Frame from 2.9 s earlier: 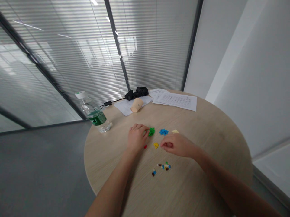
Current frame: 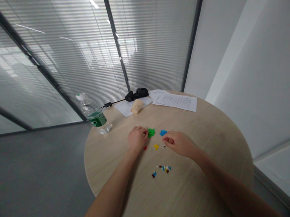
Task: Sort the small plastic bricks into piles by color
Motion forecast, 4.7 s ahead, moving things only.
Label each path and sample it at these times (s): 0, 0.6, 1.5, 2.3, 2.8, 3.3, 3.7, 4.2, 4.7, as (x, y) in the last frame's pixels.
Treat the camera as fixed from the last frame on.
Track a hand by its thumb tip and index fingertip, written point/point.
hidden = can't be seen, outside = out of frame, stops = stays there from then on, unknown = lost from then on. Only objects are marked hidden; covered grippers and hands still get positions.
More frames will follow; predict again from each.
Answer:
small brown brick: (160, 166) (160, 166) (160, 166) (161, 167) (162, 160) (161, 140) (161, 141) (149, 136) (134, 135)
left hand: (147, 132)/(148, 133) (147, 133)/(148, 134) (149, 133)/(149, 134) (151, 134)/(151, 136) (151, 134)/(151, 136) (161, 141)/(163, 144) (161, 142)/(161, 144) (148, 136)/(149, 139) (133, 134)/(133, 136)
right hand: (165, 141)/(163, 143) (164, 142)/(163, 145) (165, 145)/(163, 147) (164, 162)/(159, 170) (163, 160)/(162, 163) (163, 140)/(163, 143) (163, 141)/(163, 142) (163, 139)/(161, 141) (165, 139)/(162, 140)

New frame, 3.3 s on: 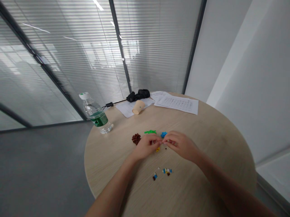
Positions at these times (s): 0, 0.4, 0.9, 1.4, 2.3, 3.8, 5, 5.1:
small brown brick: (163, 142) (163, 143) (150, 138) (135, 136) hidden hidden hidden hidden
tiny white brick: (159, 169) (159, 169) (159, 169) (159, 169) (159, 169) (170, 143) (177, 143) hidden
left hand: (162, 143)/(164, 146) (162, 144)/(162, 146) (149, 138)/(150, 140) (134, 135)/(134, 137) (136, 132)/(135, 134) (148, 137)/(149, 137) (150, 140)/(153, 142) (150, 141)/(153, 142)
right hand: (165, 142)/(164, 145) (164, 143)/(164, 144) (165, 141)/(162, 143) (166, 141)/(163, 142) (165, 144)/(163, 146) (172, 144)/(171, 146) (179, 143)/(177, 145) (176, 144)/(176, 146)

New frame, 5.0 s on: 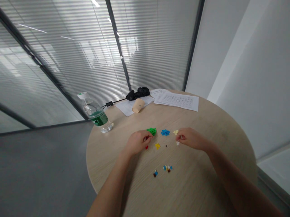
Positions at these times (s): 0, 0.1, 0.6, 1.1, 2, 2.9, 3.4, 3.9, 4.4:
small white brick: (169, 166) (169, 166) (169, 166) (167, 163) (180, 137) (180, 142) (181, 143) hidden hidden
left hand: (150, 138)/(153, 139) (150, 138)/(153, 140) (151, 139)/(154, 141) (152, 139)/(153, 141) (163, 151)/(165, 152) (164, 158)/(167, 157) (163, 168)/(167, 167) (162, 169)/(164, 167) (162, 170)/(165, 167)
right hand: (179, 140)/(178, 142) (177, 141)/(176, 143) (170, 165)/(168, 167) (169, 163)/(168, 163) (184, 140)/(182, 141) (182, 144)/(181, 145) (181, 139)/(181, 141) (179, 139)/(180, 140) (178, 138)/(179, 140)

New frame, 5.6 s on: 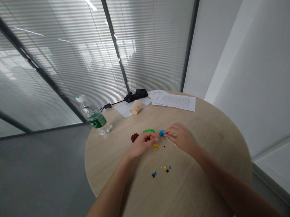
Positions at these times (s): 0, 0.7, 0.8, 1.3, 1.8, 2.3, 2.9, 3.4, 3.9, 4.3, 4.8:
small blue brick: (170, 168) (170, 168) (170, 168) (170, 168) (170, 168) (170, 168) (171, 168) (169, 162) (164, 155) (163, 153) (163, 153)
left hand: (159, 139)/(158, 141) (159, 149)/(160, 151) (159, 151)/(161, 153) (161, 168)/(164, 167) (160, 169)/(164, 168) (154, 177)/(155, 173) (158, 179)/(156, 171) (158, 164)/(158, 162) (160, 157)/(159, 159) (161, 155)/(158, 156) (159, 154)/(158, 158)
right hand: (164, 135)/(164, 135) (166, 133)/(166, 134) (166, 133)/(166, 134) (166, 133)/(167, 135) (167, 132)/(167, 133) (173, 169)/(171, 168) (173, 171)/(170, 170) (172, 164)/(169, 166) (167, 156)/(165, 156) stops

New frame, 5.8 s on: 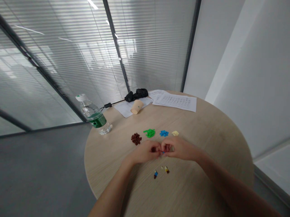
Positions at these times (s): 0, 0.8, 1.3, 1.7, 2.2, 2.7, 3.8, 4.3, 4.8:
small blue brick: (163, 153) (162, 150) (167, 133) (165, 133) hidden hidden hidden hidden hidden
small cream brick: (166, 167) (166, 167) (166, 167) (166, 167) (166, 167) (166, 167) (164, 167) (172, 135) (178, 132)
left hand: (159, 154)/(157, 156) (158, 151)/(158, 154) (157, 147)/(158, 149) (158, 149)/(159, 152) (160, 168)/(163, 165) (155, 173)/(160, 172) (155, 170)/(159, 172) (158, 163)/(161, 163) (162, 168)/(163, 166)
right hand: (165, 155)/(165, 154) (164, 150)/(164, 151) (168, 133)/(168, 134) (167, 133)/(166, 134) (167, 133)/(166, 134) (163, 155)/(162, 157) (169, 168)/(165, 171) (175, 138)/(172, 139) (179, 132)/(179, 133)

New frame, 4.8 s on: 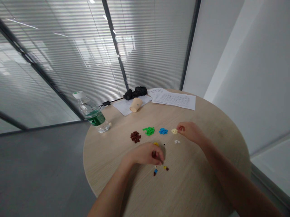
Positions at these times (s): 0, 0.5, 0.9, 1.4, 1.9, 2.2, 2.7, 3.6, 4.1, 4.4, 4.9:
tiny cream brick: (162, 165) (162, 165) (162, 165) (160, 165) (163, 151) (178, 130) hidden hidden hidden hidden hidden
small blue brick: (156, 171) (156, 171) (156, 171) (156, 171) (156, 171) (156, 171) (156, 171) (156, 171) (158, 162) (158, 142) (165, 131)
left hand: (161, 165)/(162, 163) (161, 167)/(163, 167) (155, 166)/(157, 165) (154, 167)/(158, 168) (156, 162)/(158, 162) (156, 166)/(158, 164) (152, 168)/(159, 168) (153, 173)/(159, 173) (156, 164)/(159, 164) (156, 142)/(157, 143) (156, 139)/(157, 138)
right hand: (178, 130)/(178, 131) (179, 129)/(179, 130) (169, 140)/(167, 142) (163, 165)/(159, 168) (165, 151)/(164, 154) (179, 131)/(178, 132) (180, 131)/(178, 132) (173, 132)/(172, 134) (168, 134)/(169, 135) (160, 142)/(160, 143) (166, 132)/(165, 131)

